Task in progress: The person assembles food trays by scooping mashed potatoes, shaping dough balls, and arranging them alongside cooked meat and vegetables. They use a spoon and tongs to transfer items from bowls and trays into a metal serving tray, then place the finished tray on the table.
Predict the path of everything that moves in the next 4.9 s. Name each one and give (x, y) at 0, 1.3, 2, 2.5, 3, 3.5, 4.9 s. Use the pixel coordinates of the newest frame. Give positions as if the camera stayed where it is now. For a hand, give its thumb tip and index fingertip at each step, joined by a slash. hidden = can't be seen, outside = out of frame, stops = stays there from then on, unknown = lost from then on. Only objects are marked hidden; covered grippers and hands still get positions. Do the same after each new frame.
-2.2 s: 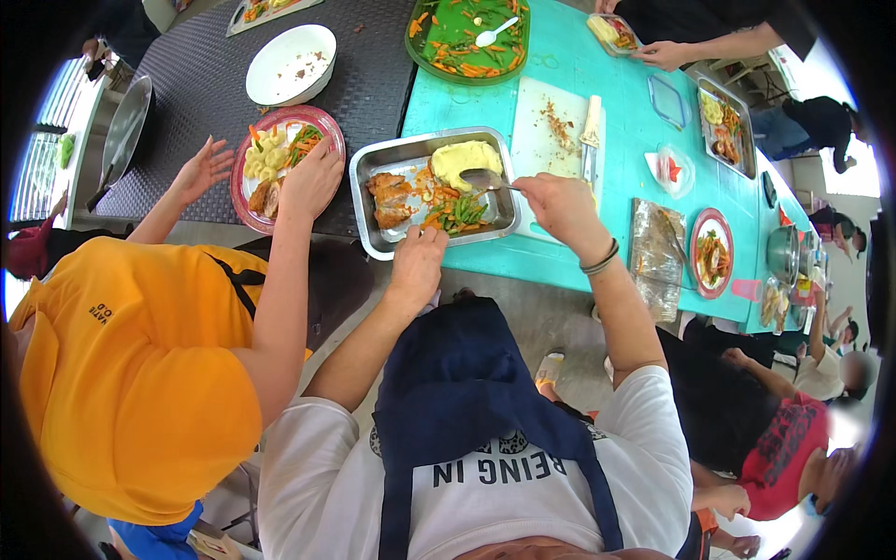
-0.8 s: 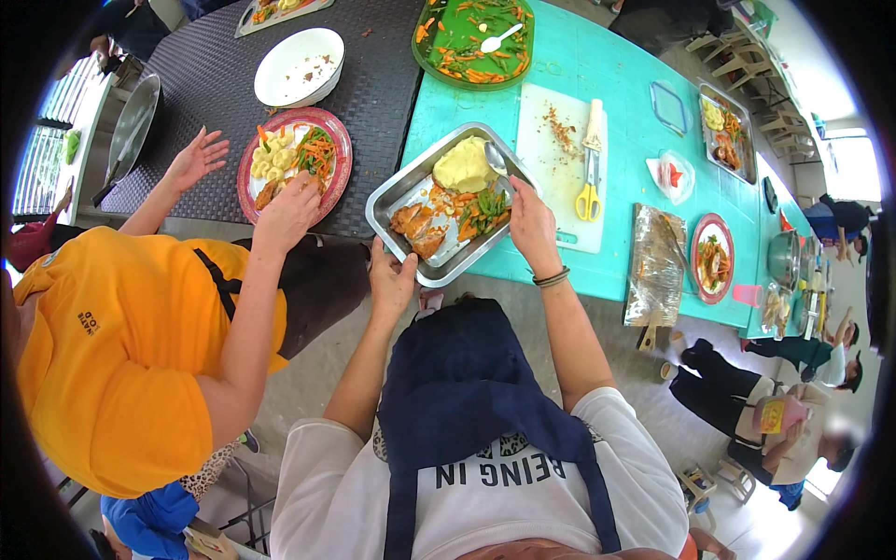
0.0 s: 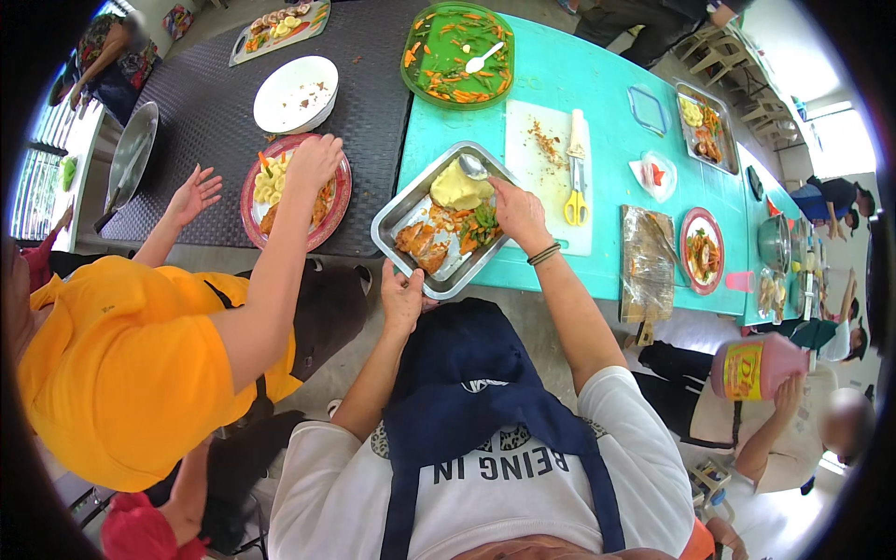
metal spoon: (484, 175) (491, 187) (480, 177) (501, 199) (498, 193) (485, 207) (492, 182)
left hand: (420, 270)/(396, 254) (413, 266)/(392, 249) (412, 266)/(394, 250) (412, 264)/(391, 248) (412, 263)/(392, 245) (410, 262)/(391, 245) (456, 274)/(443, 270)
right hand: (498, 192)/(491, 179) (514, 195)/(503, 188) (509, 184)/(495, 176) (542, 197)/(523, 198) (533, 191)/(515, 191) (515, 208)/(499, 206) (507, 197)/(500, 180)

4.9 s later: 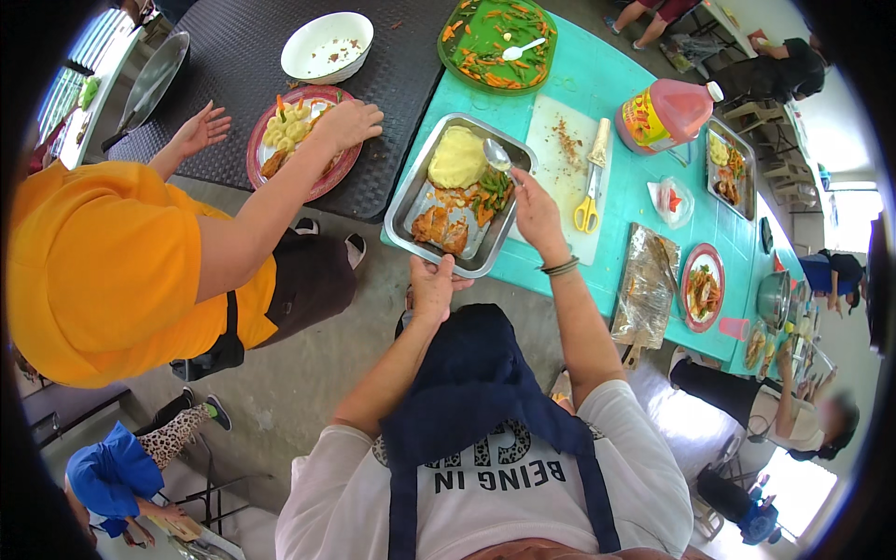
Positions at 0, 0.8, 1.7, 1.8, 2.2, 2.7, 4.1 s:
metal spoon: (507, 168) (477, 183) (455, 161) (457, 162) (453, 182) (467, 168) (471, 181)
left hand: (451, 256)/(438, 250) (424, 244)/(413, 243) (426, 243)/(407, 226) stops
right hand: (519, 186)/(515, 168) (476, 214)/(483, 188) (463, 188)/(460, 169) (467, 190)/(465, 167) (466, 212)/(463, 187) (494, 198)/(480, 175) (505, 193)/(485, 184)

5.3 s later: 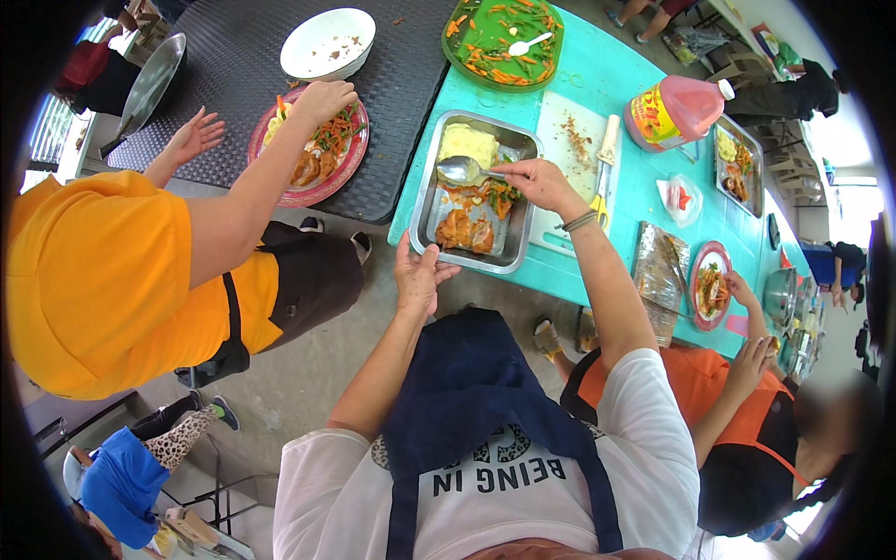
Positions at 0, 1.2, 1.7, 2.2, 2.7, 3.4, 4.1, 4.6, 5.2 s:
metal spoon: (484, 174) (485, 158) (493, 173) (501, 160) (498, 147) (497, 153) (497, 191) (501, 164) (475, 142)
right hand: (507, 178)/(493, 171) (506, 175)/(498, 164) (514, 187)/(507, 177) (518, 175)/(510, 168) (512, 152)/(504, 150) (510, 166)/(504, 160) (513, 206)/(507, 193) (507, 181)/(504, 169) (489, 155)/(482, 151)

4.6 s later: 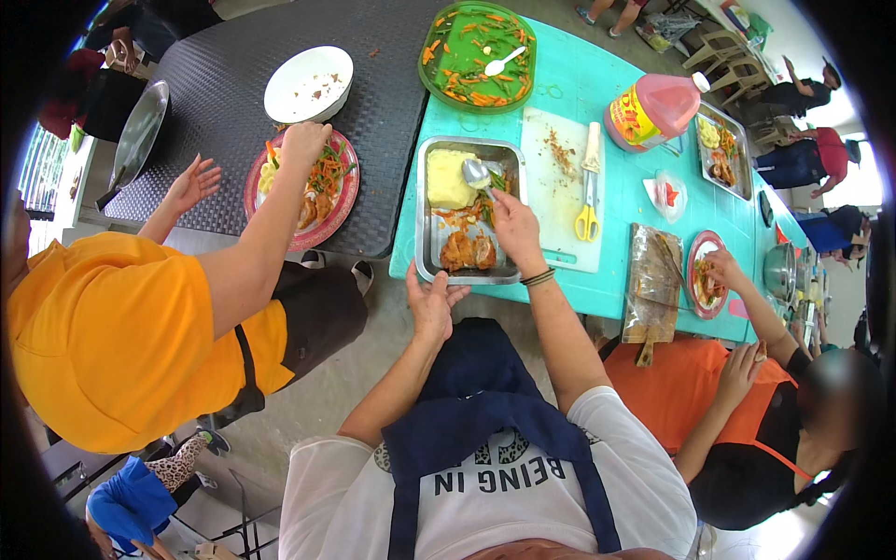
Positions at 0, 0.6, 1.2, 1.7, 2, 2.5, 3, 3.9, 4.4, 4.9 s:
metal spoon: (487, 188) (460, 170) (518, 184) (396, 394) (339, 489) outside outside outside outside outside
left hand: (443, 272)/(418, 257) (445, 275)/(421, 259) (449, 277)/(416, 259) (397, 386)/(401, 384) (361, 471)/(364, 464) outside outside outside outside outside
right hand: (495, 204)/(491, 192) (475, 181)/(467, 177) (535, 221)/(535, 214) (486, 281)/(476, 278) (366, 474)/(363, 473) outside outside outside outside outside

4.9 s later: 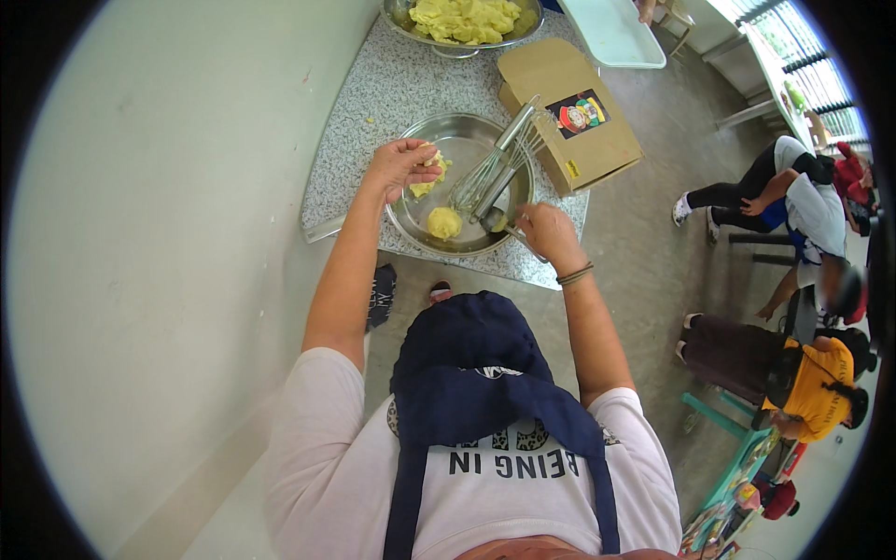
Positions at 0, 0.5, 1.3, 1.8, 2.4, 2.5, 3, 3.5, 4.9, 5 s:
small mashed potato ball: (424, 157) (429, 164) (438, 179) (456, 181) (461, 171) (463, 175) (466, 178) (472, 193) hidden hidden
left hand: (434, 148)/(431, 146) (454, 170)/(462, 172) (432, 166)/(448, 160) (441, 167)/(453, 163) (439, 165)/(456, 159) (439, 165)/(460, 158) (449, 173)/(461, 163) (448, 181)/(473, 172) (420, 160)/(452, 145) (438, 171)/(471, 159)
right hand: (518, 219)/(516, 209) (461, 185)/(452, 163) (452, 190)/(446, 167) (468, 187)/(452, 160) (469, 178)/(469, 162) (469, 178)/(468, 163) (470, 190)/(464, 164) (483, 200)/(476, 175) (461, 184)/(454, 148) (472, 164)/(472, 131)

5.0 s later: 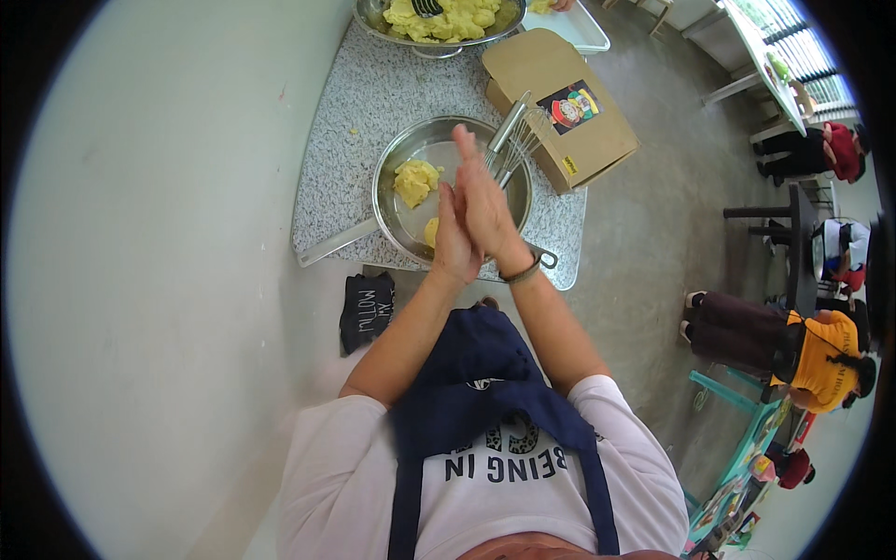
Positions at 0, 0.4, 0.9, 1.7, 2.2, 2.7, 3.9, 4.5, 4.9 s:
small mashed potato ball: hidden hidden (465, 229) (483, 226) (466, 217) hidden (709, 455) (751, 449) (768, 441)
small lump of mashed potato: hidden hidden hidden (421, 177) (409, 173) (395, 175) (716, 400) (755, 427) (752, 432)
left hand: (433, 183)/(465, 165) (430, 182)/(451, 160) (402, 167)/(417, 151) (417, 183)/(421, 166) (410, 178)/(413, 164) (392, 158)/(401, 158) (717, 404)/(718, 400) (758, 428)/(756, 428) (755, 430)/(752, 431)
right hand: (469, 174)/(465, 137) (471, 195)/(458, 161) (473, 213)/(461, 201) (480, 222)/(473, 212) (462, 213)/(455, 206) (444, 207)/(432, 203) (712, 458)/(713, 450) (753, 453)/(755, 447) (770, 442)/(769, 439)

